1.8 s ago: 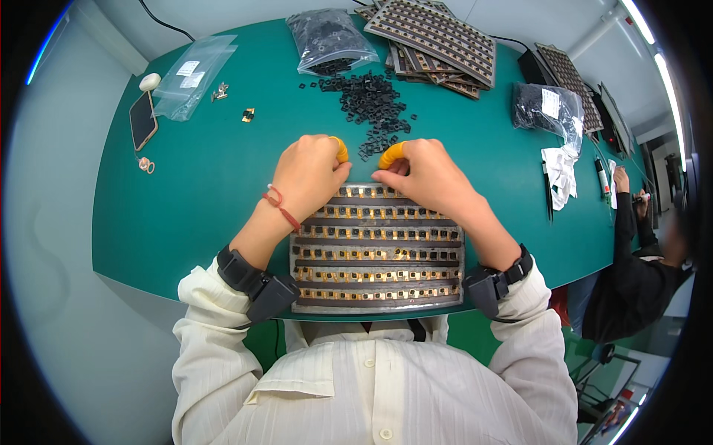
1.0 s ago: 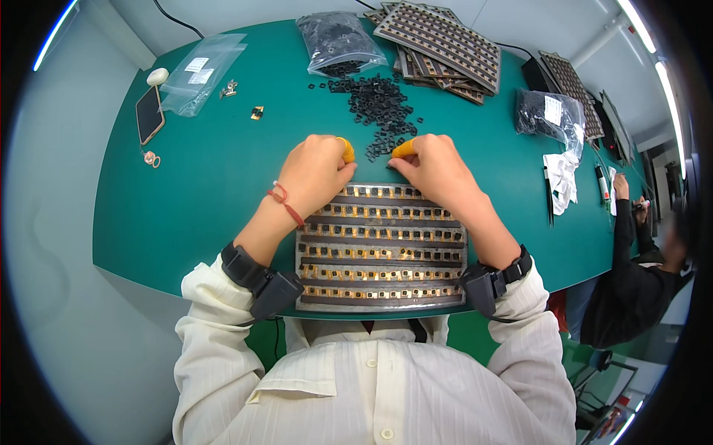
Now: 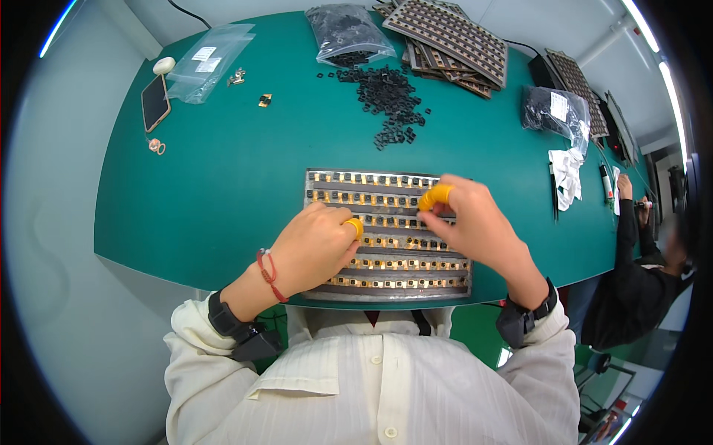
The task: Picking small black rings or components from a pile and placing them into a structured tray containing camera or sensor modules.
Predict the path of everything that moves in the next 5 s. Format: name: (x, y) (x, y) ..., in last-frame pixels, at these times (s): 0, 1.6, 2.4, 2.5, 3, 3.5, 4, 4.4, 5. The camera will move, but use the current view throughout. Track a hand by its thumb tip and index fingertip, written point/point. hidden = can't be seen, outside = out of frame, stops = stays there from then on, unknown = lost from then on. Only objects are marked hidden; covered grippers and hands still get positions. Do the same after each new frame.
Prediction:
small black square ring: hidden (386, 142) (391, 154) (389, 158) (384, 156) (404, 202) (402, 238) hidden hidden
left hand: (355, 245)/(351, 239) (371, 155)/(365, 139) (350, 149)/(349, 137) (355, 153)/(353, 140) (357, 162)/(349, 155) (369, 247)/(362, 241) (377, 271)/(349, 267) (355, 165)/(348, 154) (357, 152)/(350, 146)
right hand: (427, 214)/(429, 205) (396, 148)/(401, 143) (398, 156)/(399, 150) (401, 151)/(404, 142) (388, 160)/(395, 152) (408, 207)/(416, 202) (405, 245)/(420, 249) (393, 268)/(419, 275) (409, 144)/(412, 135)

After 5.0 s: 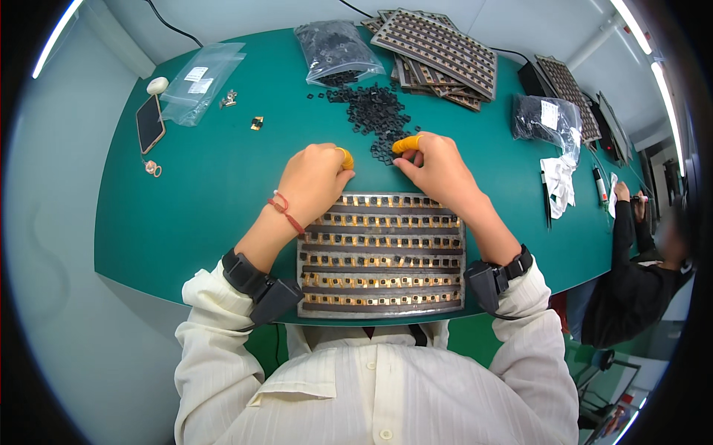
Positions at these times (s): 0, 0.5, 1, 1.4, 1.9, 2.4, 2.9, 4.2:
small black square ring: (352, 169) (350, 170) (363, 210) hidden hidden hidden hidden hidden
small black square ring: hidden (402, 166) (387, 167) (397, 230) (378, 260) hidden hidden hidden
left hand: (349, 172)/(341, 167) (349, 172)/(339, 166) (362, 214)/(354, 205) (374, 268)/(366, 263) (375, 286)/(357, 282) (372, 261)/(356, 252) (380, 180)/(365, 174) (342, 214)/(337, 207)
right hand: (399, 163)/(402, 153) (409, 168)/(411, 162) (391, 172)/(398, 165) (403, 232)/(408, 227) (385, 271)/(397, 267) (391, 280)/(403, 283) (412, 172)/(413, 162) (405, 175)/(410, 170)

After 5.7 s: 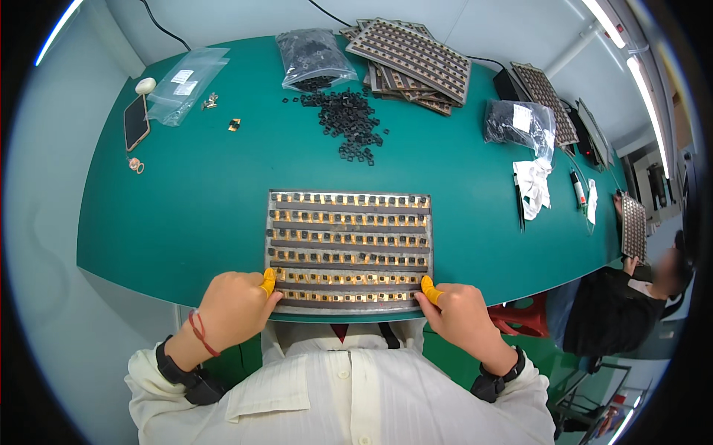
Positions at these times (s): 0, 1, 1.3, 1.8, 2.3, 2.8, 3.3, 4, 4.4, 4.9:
small black square ring: hidden (370, 165) (372, 172) (367, 170) (382, 195) (420, 280) hidden hidden hidden hidden
small black square ring: hidden hidden hidden hidden hidden hidden hidden hidden (369, 161) (361, 177)
left hand: (277, 297)/(257, 295) (330, 176)/(329, 169) (311, 175)/(312, 166) (310, 178)/(305, 170) (285, 275)/(282, 268) (287, 295)/(263, 298) (296, 263)/(276, 255) (351, 169)/(343, 163) (317, 159)/(314, 156) (319, 171)/(314, 160)
right hand: (421, 298)/(438, 305) (372, 169)/(383, 163) (378, 170)/(380, 163) (370, 174)/(373, 168) (387, 198)/(390, 191) (423, 286)/(430, 276) (410, 296)/(431, 299) (392, 183)/(396, 172) (375, 167)/(381, 158) (381, 176)/(376, 165)

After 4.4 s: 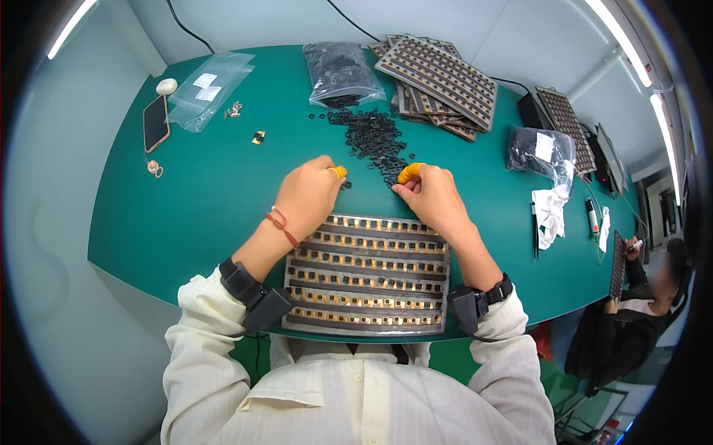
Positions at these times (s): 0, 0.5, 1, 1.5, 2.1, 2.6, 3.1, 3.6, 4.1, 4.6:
small black square ring: (343, 186) (342, 185) (330, 213) hidden hidden hidden hidden hidden hidden hidden
small black square ring: (348, 184) (350, 186) (348, 186) (348, 186) (348, 186) (348, 186) (346, 187) (343, 192) (341, 199) hidden
small black square ring: (392, 184) (383, 200) (381, 200) (406, 232) (416, 303) hidden hidden hidden hidden hidden
small black square ring: hidden hidden hidden hidden hidden hidden (387, 182) (386, 199) stops
left hand: (340, 179)/(337, 176) (342, 191)/(337, 179) (331, 217)/(323, 208) (312, 298)/(305, 290) (327, 326)/(296, 323) (345, 203)/(340, 185) (341, 190)/(332, 184) (340, 195)/(342, 183) (338, 202)/(335, 194) (320, 299)/(316, 291)
right hand: (398, 190)/(403, 181) (403, 201)/(399, 188) (385, 205)/(389, 195) (410, 239)/(415, 231) (421, 311)/(429, 305) (414, 314)/(439, 315) (387, 192)/(395, 184) (409, 195)/(414, 189) (399, 201)/(404, 195) (407, 207)/(411, 199)

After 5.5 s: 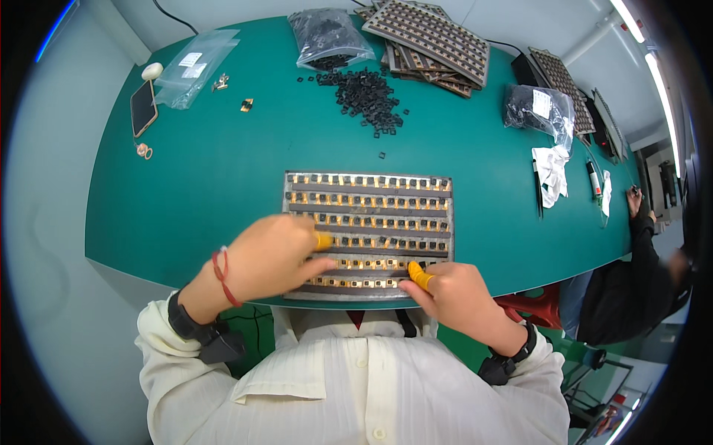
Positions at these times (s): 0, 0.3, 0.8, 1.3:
small black square ring: (381, 155) (381, 155) (354, 152) (357, 150)
small black square ring: hidden hidden (387, 135) (378, 157)
left hand: (333, 262)/(315, 249) (378, 159)/(367, 143) (348, 146)/(342, 144) (357, 154)/(348, 145)
right hand: (407, 286)/(430, 288) (404, 280)/(434, 278) (389, 140)/(400, 134) (395, 144)/(398, 136)

